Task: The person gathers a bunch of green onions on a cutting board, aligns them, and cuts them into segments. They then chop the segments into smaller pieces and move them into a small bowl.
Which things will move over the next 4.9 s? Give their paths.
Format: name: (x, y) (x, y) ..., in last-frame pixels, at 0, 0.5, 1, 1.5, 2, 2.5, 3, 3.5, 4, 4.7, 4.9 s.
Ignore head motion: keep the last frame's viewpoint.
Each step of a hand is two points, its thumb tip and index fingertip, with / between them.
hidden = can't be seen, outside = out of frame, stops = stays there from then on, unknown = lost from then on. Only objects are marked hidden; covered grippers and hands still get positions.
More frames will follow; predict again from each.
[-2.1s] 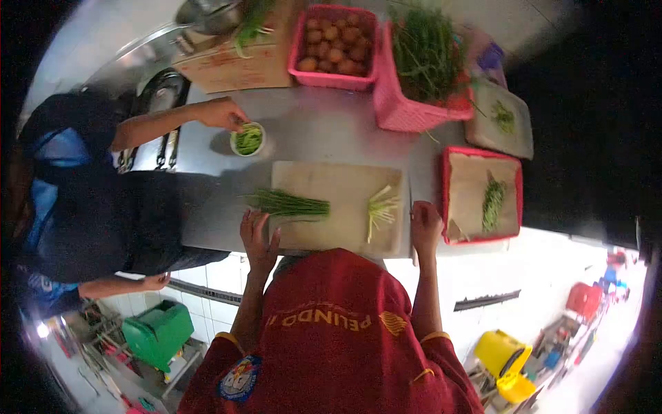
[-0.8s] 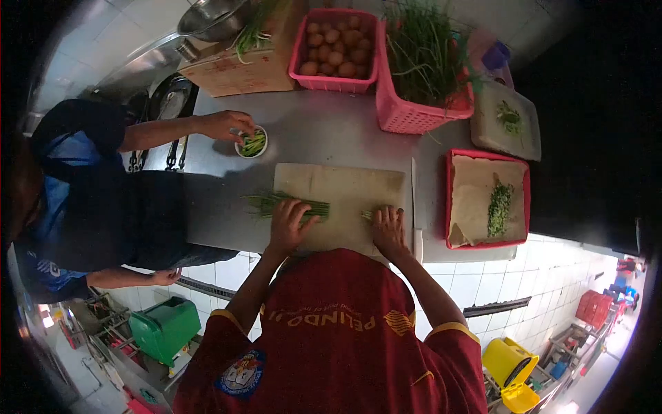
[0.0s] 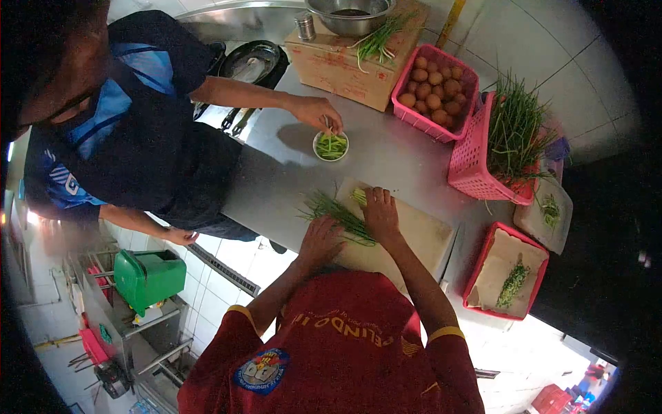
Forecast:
left hand: (344, 245)/(341, 228) (333, 249)/(328, 230) (328, 239)/(313, 223) (320, 240)/(316, 235) (321, 238)/(316, 236) (320, 239)/(316, 234) (321, 239)/(315, 233) (321, 239)/(316, 234) (355, 250)/(353, 233) (353, 251)/(348, 216) (352, 250)/(355, 218)
right hand: (364, 209)/(370, 190) (400, 232)/(408, 218) (404, 237)/(409, 226) (407, 234)/(410, 229) (405, 235)/(410, 228) (405, 235)/(409, 228) (405, 235)/(410, 227) (406, 235)/(409, 227) (386, 246)/(397, 229) (371, 249)/(386, 225) (367, 249)/(383, 221)

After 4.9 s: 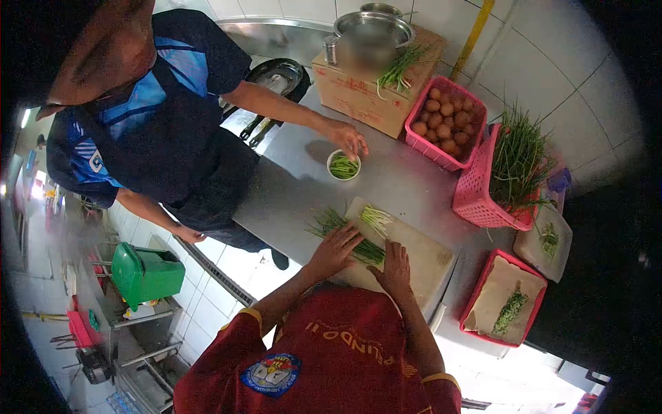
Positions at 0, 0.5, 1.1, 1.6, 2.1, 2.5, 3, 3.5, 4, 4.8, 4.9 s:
bunch of green onion leaves: (349, 238) (348, 238) (346, 236) (356, 245) (380, 259) stops
white-handled kitchen knife: (446, 290) (446, 290) (446, 290) (446, 290) (446, 290) (446, 290) (446, 290) (449, 288) (449, 294) (430, 296) (429, 296)
left hand: (357, 267)/(362, 236) (360, 265)/(365, 237) (359, 257)/(369, 244) (370, 266)/(380, 258) (392, 280)/(404, 270) (401, 287)/(412, 271) (405, 285)/(413, 275) (408, 283)/(417, 274) (418, 273)/(422, 264) stops
right hand: (370, 267)/(388, 241) (370, 268)/(385, 245) (374, 261)/(378, 251) (389, 270)/(390, 262) (413, 289)/(424, 277) (413, 290)/(425, 278) (434, 300)/(442, 291) (420, 316)/(424, 301) (444, 314)/(452, 310) (412, 320)/(415, 323) (410, 320)/(413, 324)

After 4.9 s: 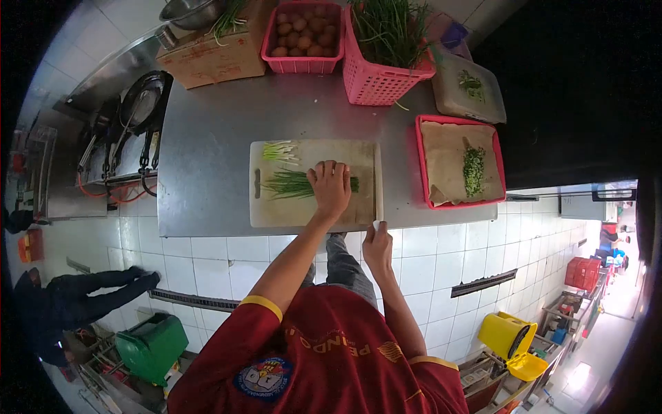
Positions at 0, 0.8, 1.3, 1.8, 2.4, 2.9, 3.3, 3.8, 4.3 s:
white-handled kitchen knife: (378, 195) (365, 194) (362, 192) (359, 199) (360, 191) (359, 189) (357, 195) (357, 180) (354, 179)
right hand: (371, 225)/(377, 228) (360, 225)/(367, 226) (363, 218)/(371, 228) (355, 228)/(365, 234) (361, 217)/(370, 227) (356, 214)/(366, 218) (356, 224)/(368, 230) (358, 206)/(367, 215) (352, 208)/(362, 212)

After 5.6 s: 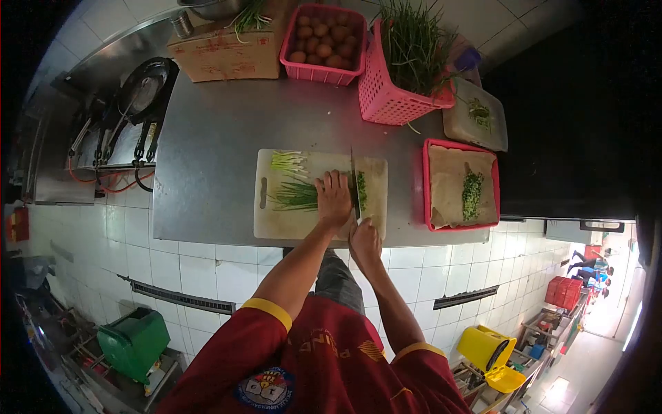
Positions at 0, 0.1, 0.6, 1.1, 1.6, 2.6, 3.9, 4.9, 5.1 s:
white-handled kitchen knife: (356, 194) (357, 192) (356, 219) (353, 198) (360, 198) (379, 192) (378, 191) (356, 210) (353, 218)
left hand: (344, 189)/(341, 175) (344, 189)/(341, 174) (343, 189)/(342, 175) (343, 187)/(342, 177) (345, 188)/(343, 176) (346, 185)/(343, 179) (338, 179)/(331, 162) (338, 178)/(329, 157) (338, 178)/(329, 157)
right hand: (355, 223)/(363, 225) (357, 219)/(366, 223) (354, 247)/(363, 253) (351, 229)/(359, 232) (358, 224)/(367, 226) (356, 212)/(353, 197) (370, 230)/(386, 220) (356, 250)/(366, 247) (349, 251)/(359, 252)

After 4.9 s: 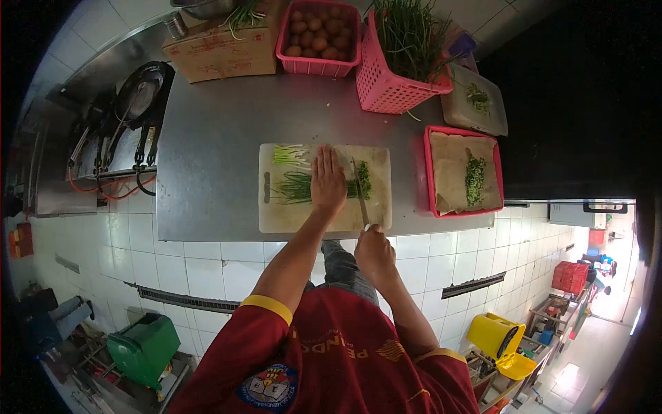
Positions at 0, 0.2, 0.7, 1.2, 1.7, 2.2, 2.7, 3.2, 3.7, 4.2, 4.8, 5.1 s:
white-handled kitchen knife: (361, 200) (358, 208) (360, 192) (359, 206) (360, 198) (357, 186) (353, 183) (353, 194) (353, 203) (352, 207) (349, 203) (350, 183)
right hand: (363, 239)/(373, 236) (356, 241)/(366, 242) (362, 224)/(371, 225) (359, 242)/(368, 242) (361, 231)/(371, 231) (361, 217)/(368, 214) (353, 217)/(365, 211) (349, 224)/(359, 224) (350, 237)/(359, 236) (349, 240)/(358, 240) (346, 239)/(356, 240) (349, 213)/(359, 213)

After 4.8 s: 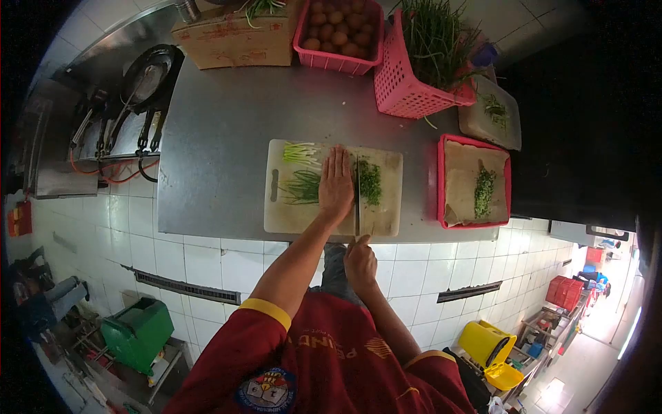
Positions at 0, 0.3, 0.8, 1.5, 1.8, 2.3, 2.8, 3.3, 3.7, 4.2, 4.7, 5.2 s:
white-handled kitchen knife: (357, 207) (361, 187) (355, 187) (361, 193) (393, 203) (391, 191) stops
left hand: (349, 173)/(343, 149) (349, 173)/(344, 150) (346, 176)/(344, 149) (347, 177)/(344, 151) (352, 174)/(347, 152) (359, 178)/(358, 163) (351, 205)/(351, 182) (336, 207)/(343, 198) (341, 206)/(345, 200) (343, 199)/(342, 192) (339, 195)/(335, 188) (339, 197)/(336, 186)
right hand: (352, 244)/(361, 246) (358, 220)/(368, 220) (351, 221)/(359, 223) (358, 228)/(367, 231) (389, 230)/(396, 231) (392, 219)/(402, 216) (352, 204)/(352, 183) (353, 209)/(351, 202) stops

